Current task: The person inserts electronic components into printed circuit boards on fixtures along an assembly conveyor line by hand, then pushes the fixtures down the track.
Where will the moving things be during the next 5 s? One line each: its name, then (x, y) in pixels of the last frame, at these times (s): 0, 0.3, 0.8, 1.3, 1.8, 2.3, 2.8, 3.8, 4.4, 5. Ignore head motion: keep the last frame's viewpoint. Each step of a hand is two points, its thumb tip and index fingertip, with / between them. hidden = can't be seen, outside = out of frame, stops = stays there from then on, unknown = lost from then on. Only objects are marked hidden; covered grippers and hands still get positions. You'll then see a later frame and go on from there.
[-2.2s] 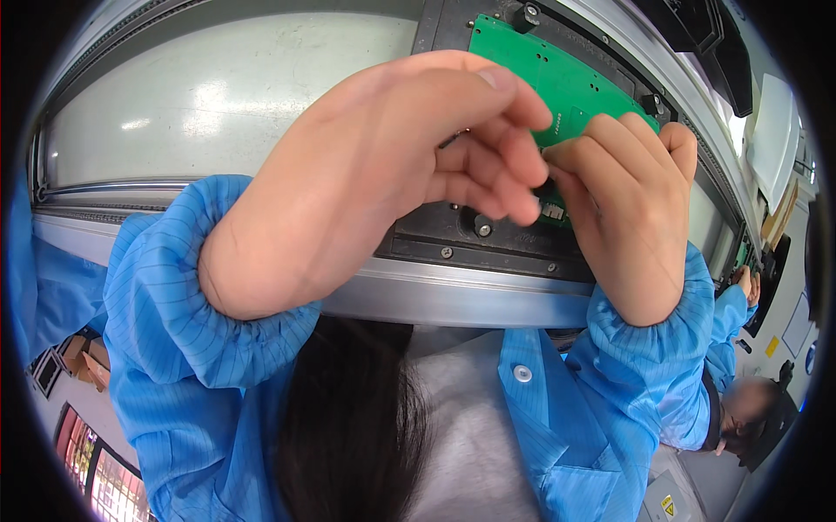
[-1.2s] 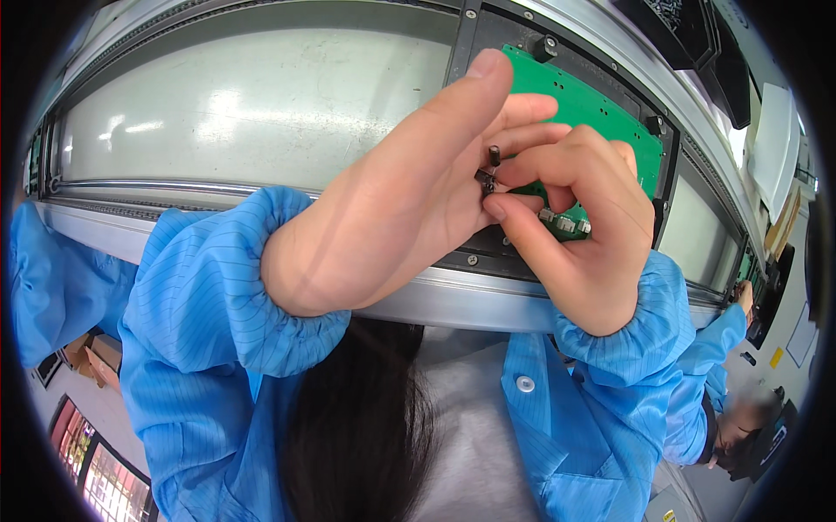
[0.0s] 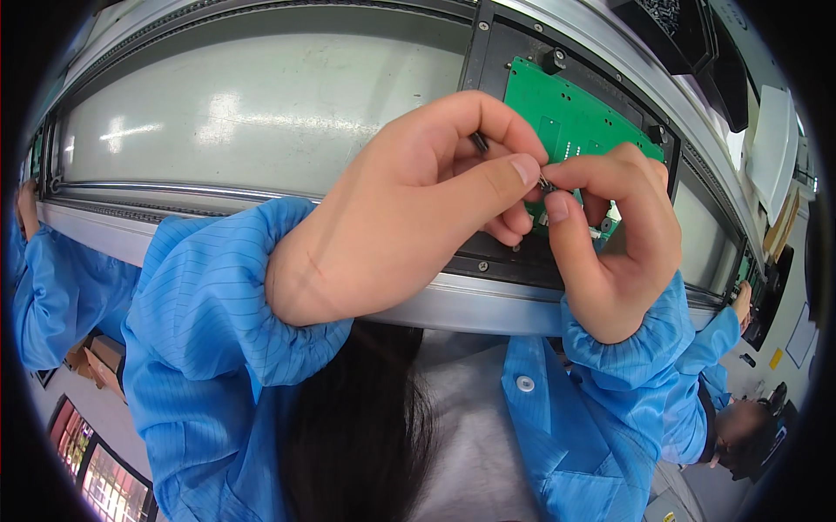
black fixture with green circuit board: (571, 151) (571, 151) (571, 151) (571, 151) (571, 151) (571, 151) (571, 151) (587, 186) (582, 177) (683, 212)
small black capacitor: (545, 185) (545, 187) (544, 204) (511, 172) (517, 173) (534, 172) (528, 169) (520, 176) (520, 176) hidden
small black capacitor: (479, 142) (477, 149) (484, 167) (450, 146) (459, 148) (470, 138) hidden hidden hidden hidden
left hand: (524, 166)/(537, 162) (520, 162)/(531, 163) (527, 186)/(532, 203) (471, 78)/(510, 124) (487, 76)/(520, 132) (507, 78)/(524, 130) (482, 48)/(496, 89) (483, 132)/(419, 133) (455, 111)/(395, 121) (626, 176)/(594, 172)
right hand: (560, 208)/(548, 184) (561, 206)/(556, 185) (556, 215)/(552, 201) (540, 182)/(535, 176) (549, 183)/(549, 178) (563, 180)/(569, 174) (563, 166)/(568, 164) (678, 256)/(678, 249) (671, 260)/(673, 250) (720, 297)/(733, 283)

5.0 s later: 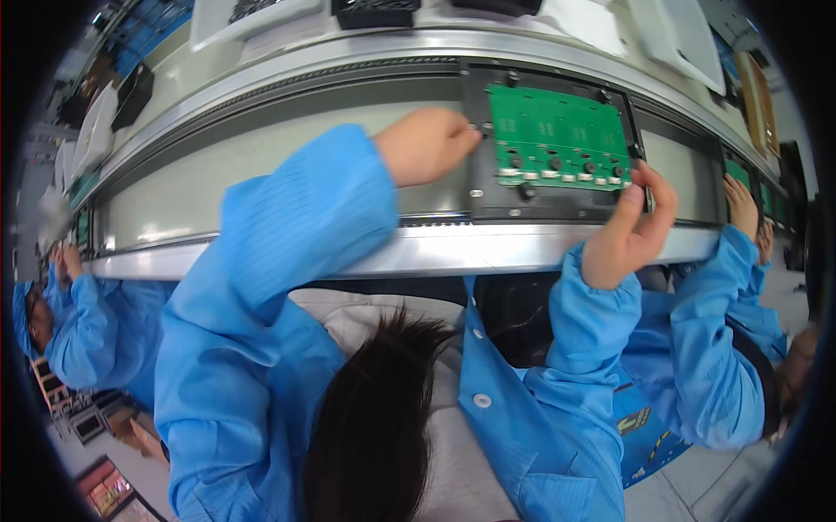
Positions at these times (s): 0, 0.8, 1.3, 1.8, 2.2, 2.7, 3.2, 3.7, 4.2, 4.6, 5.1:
black fixture with green circuit board: (555, 140) (662, 123) stops
left hand: (471, 140)/(455, 153) (334, 135)/(353, 128) (330, 117)/(345, 124) (293, 126)/(297, 141) (312, 109)/(325, 125) (327, 116)/(341, 130) (344, 123)/(356, 132) (310, 202)/(328, 184) (302, 343)/(338, 303) (277, 375)/(301, 364) (241, 308)/(260, 296)
right hand: (631, 189)/(637, 164) (355, 161)/(347, 140) (342, 149)/(327, 120) (340, 155)/(333, 114) (337, 164)/(328, 128) (324, 389)/(299, 383) (401, 346)/(369, 341) (319, 381)/(276, 367) (380, 324)/(344, 312) (312, 330)/(280, 304) (257, 372)/(251, 370)

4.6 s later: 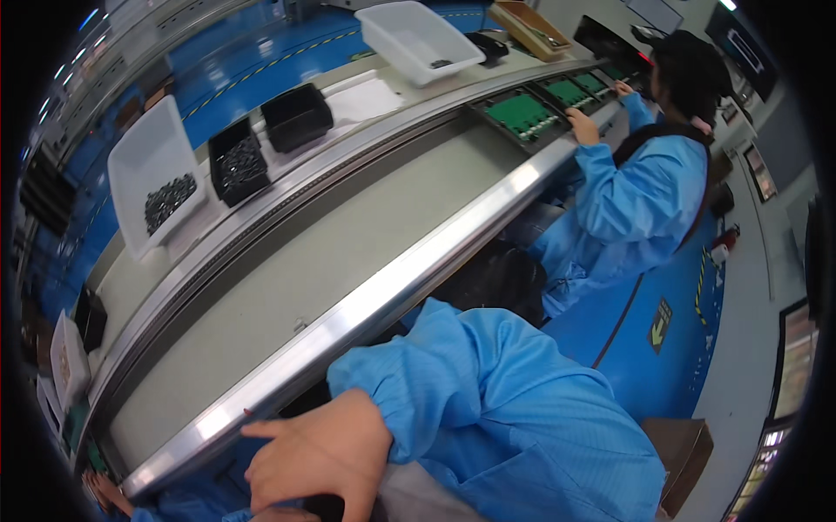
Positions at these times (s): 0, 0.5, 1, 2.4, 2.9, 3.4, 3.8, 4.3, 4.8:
left hand: outside (255, 521)/(269, 502) outside unknown
right hand: (328, 520)/(281, 510) outside outside outside outside outside (268, 507)/outside (332, 507)/(361, 501) outside

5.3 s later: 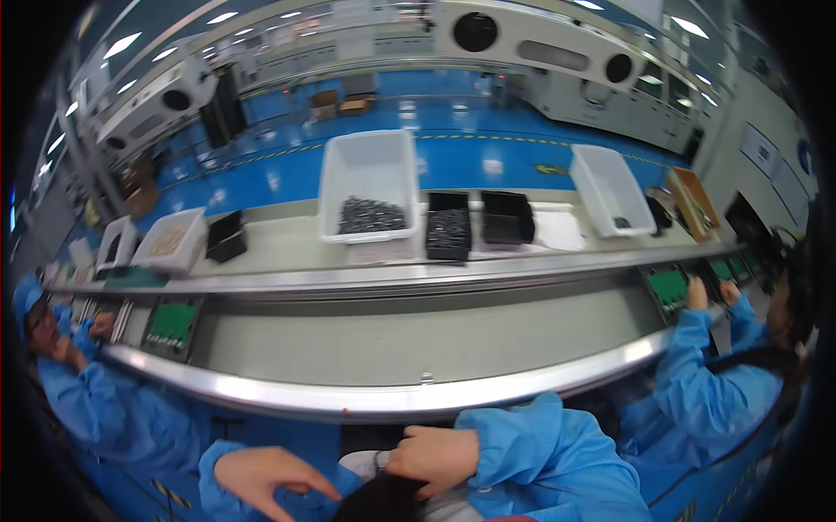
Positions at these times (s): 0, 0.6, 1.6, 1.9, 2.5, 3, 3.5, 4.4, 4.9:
black fixture with green circuit board: (171, 326) (173, 321) (393, 335) stops
small black capacitor: hidden hidden hidden (385, 294) (408, 311) (434, 303) (427, 309) (436, 333) (435, 332)
left hand: outside/(330, 503) (199, 343)/(191, 340) (451, 338)/(449, 351) (367, 264)/(403, 275) (403, 276)/(427, 291) (424, 302)/(439, 318) (414, 309)/(416, 320) (350, 270)/(356, 283) (347, 269)/(363, 269)
right hand: (417, 493)/(398, 473) (447, 299)/(443, 298) (451, 289)/(447, 285) (438, 301)/(430, 291) (430, 316)/(417, 306) (436, 308)/(430, 299) (434, 311)/(430, 305) (447, 329)/(445, 326) (449, 328)/(444, 325)

